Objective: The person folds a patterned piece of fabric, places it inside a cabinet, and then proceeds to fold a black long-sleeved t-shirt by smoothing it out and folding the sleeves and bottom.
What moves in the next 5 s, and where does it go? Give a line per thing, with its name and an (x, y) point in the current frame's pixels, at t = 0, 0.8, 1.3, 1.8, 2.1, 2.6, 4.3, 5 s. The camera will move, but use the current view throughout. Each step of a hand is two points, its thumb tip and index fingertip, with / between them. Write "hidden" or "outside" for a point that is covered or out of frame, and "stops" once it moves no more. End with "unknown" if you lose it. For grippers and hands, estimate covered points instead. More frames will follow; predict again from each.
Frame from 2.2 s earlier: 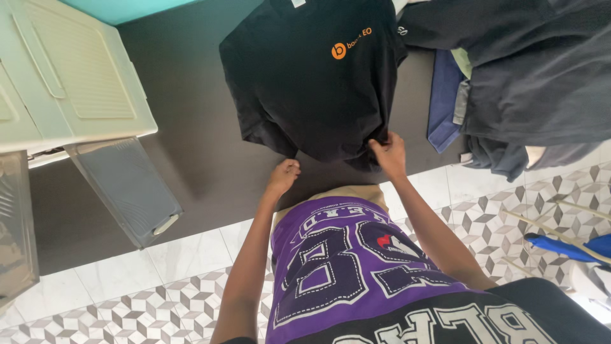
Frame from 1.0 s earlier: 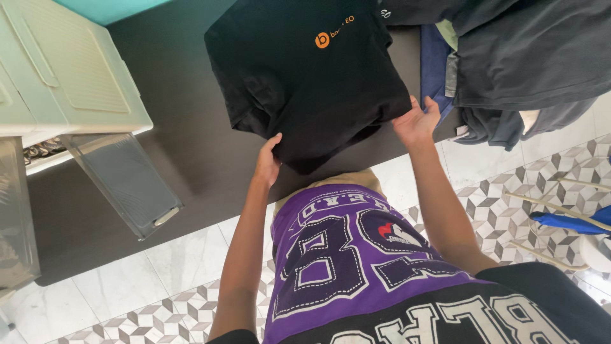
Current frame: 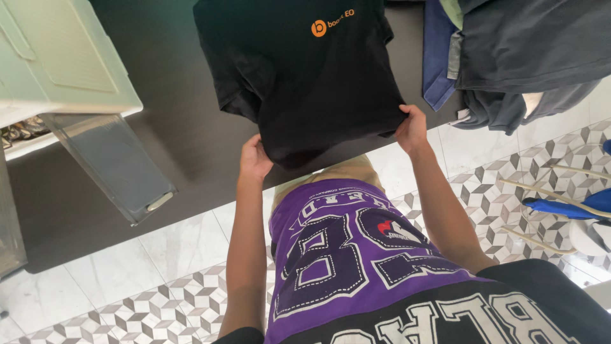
black long-sleeved t-shirt with orange logo: (307, 72) (307, 78) (290, 75) (289, 74) (301, 70) (310, 68) (269, 92) (250, 65)
left hand: (262, 132)/(274, 128) (240, 157)/(234, 155) (326, 104)/(318, 102) (323, 110)/(324, 116) (316, 111)/(312, 114) (283, 106)/(271, 84) (233, 160)/(224, 159) (246, 121)/(242, 120)
right hand: (403, 106)/(391, 101) (396, 112)/(395, 118) (328, 121)/(325, 122) (360, 72)/(370, 70) (412, 51)/(416, 46) (382, 71)/(389, 71) (377, 93)/(379, 83) (312, 105)/(319, 103)

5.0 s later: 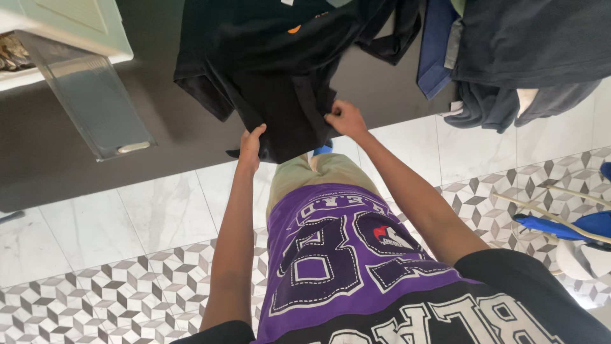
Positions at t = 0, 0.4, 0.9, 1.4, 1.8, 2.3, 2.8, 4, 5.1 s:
black long-sleeved t-shirt with orange logo: (272, 67) (286, 47) (280, 35) (297, 61) (308, 68) (304, 59) (304, 55) (310, 67) (312, 60)
left hand: (263, 125)/(257, 121) (236, 125)/(233, 123) (235, 114)/(217, 109) (238, 106)/(225, 98) (256, 45)/(245, 25) (252, 31)/(234, 12) (220, 58)/(204, 43) (261, 78)/(247, 62) (333, 69)/(329, 67)
right hand: (330, 114)/(338, 112) (392, 125)/(388, 126) (380, 84)/(378, 83) (366, 30)/(365, 25) (356, 17)/(362, 6) outside (332, 7)/outside (404, 37)/(435, 24) (408, 67)/(404, 66)

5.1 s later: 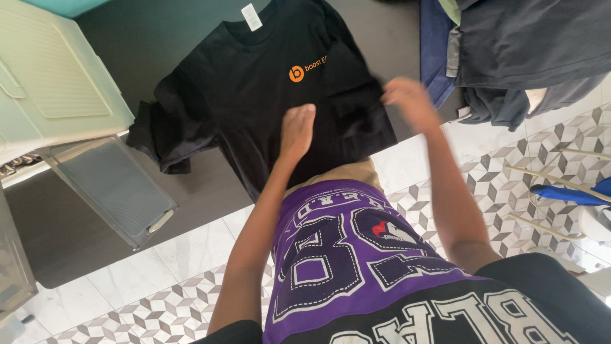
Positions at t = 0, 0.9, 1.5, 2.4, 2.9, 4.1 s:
black long-sleeved t-shirt with orange logo: (286, 105) (263, 101) (242, 104) (197, 139) stops
left hand: (311, 111)/(307, 107) (227, 108)/(194, 93) (305, 120)/(296, 105) (351, 135)/(352, 126) (351, 147)/(351, 134) (383, 129)/(375, 118)
right hand: (390, 98)/(386, 97) (361, 114)/(368, 100) (425, 55)/(420, 49) (398, 118)/(400, 111) (406, 131)/(415, 121) (407, 145)/(404, 133)

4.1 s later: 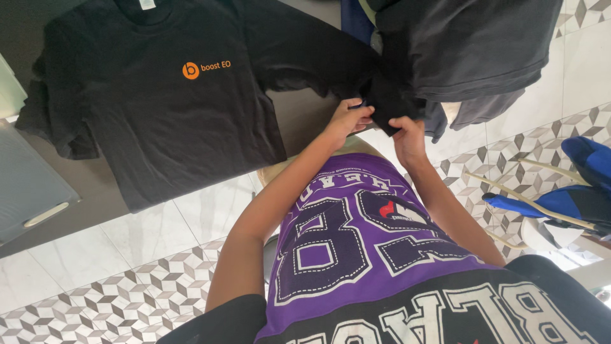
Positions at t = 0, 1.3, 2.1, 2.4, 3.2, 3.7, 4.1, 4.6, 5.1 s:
black long-sleeved t-shirt with orange logo: (174, 97) (177, 84) (242, 62) (235, 60) (240, 68) (236, 78) (231, 87) (254, 87) (248, 87)
left hand: (372, 106)/(362, 98) (246, 115)/(224, 100) (316, 113)/(307, 92) (203, 57)/(178, 63) (170, 83)/(164, 87) (181, 83)/(145, 75) (180, 92)/(140, 80) (201, 99)/(169, 82) (297, 99)/(294, 85)
right hand: (395, 120)/(393, 108) (315, 102)/(312, 82) (344, 57)/(342, 48) (338, 56)/(335, 41) (311, 57)/(317, 43) (317, 91)/(327, 89) (320, 76)/(326, 76) (321, 64)/(333, 54) (285, 92)/(288, 80)

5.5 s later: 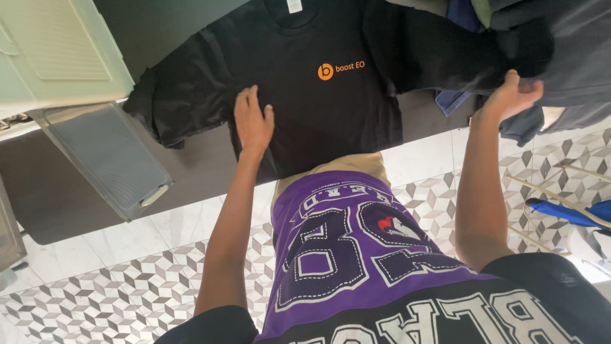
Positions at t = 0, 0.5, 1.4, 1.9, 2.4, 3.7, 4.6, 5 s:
black long-sleeved t-shirt with orange logo: (310, 91) (311, 76) (310, 41) (317, 35) (312, 49) (316, 87) (306, 93) (311, 91)
left hand: (269, 106)/(254, 85) (267, 66)/(244, 44) (238, 48)/(213, 24) (291, 70)/(274, 45) (248, 105)/(225, 88) (280, 160)/(267, 141) (305, 124)/(309, 119) (303, 129)/(308, 127)
right hand: (510, 73)/(533, 72) (336, 68)/(344, 38) (337, 44)/(343, 9) (314, 67)/(318, 33) (384, 71)/(396, 45) (407, 113)/(417, 100) (337, 145)/(345, 141) (369, 105)/(383, 83)

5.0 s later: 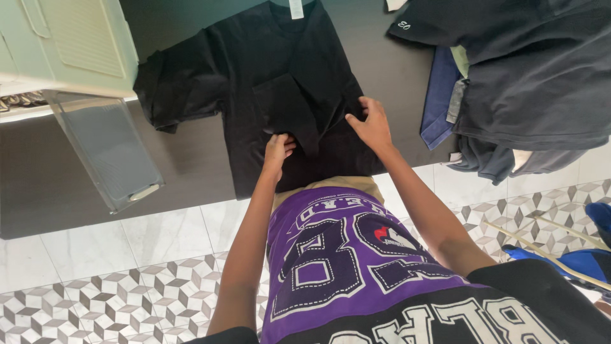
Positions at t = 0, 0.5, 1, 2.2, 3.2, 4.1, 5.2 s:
black long-sleeved t-shirt with orange logo: (294, 100) (308, 100) (322, 97) (339, 89) (347, 79) (347, 74) (346, 90)
left hand: (284, 136)/(289, 135) (277, 139)/(268, 130) (203, 88)/(171, 80) (205, 110)/(189, 94) (275, 49)/(264, 22) (243, 32)/(224, 4) (270, 108)/(251, 86)
right hand: (348, 117)/(361, 98) (378, 121)/(382, 111) (394, 124)/(397, 116) (396, 104)/(405, 88) (335, 83)/(344, 57) (335, 78)/(344, 52) (337, 109)/(353, 79)

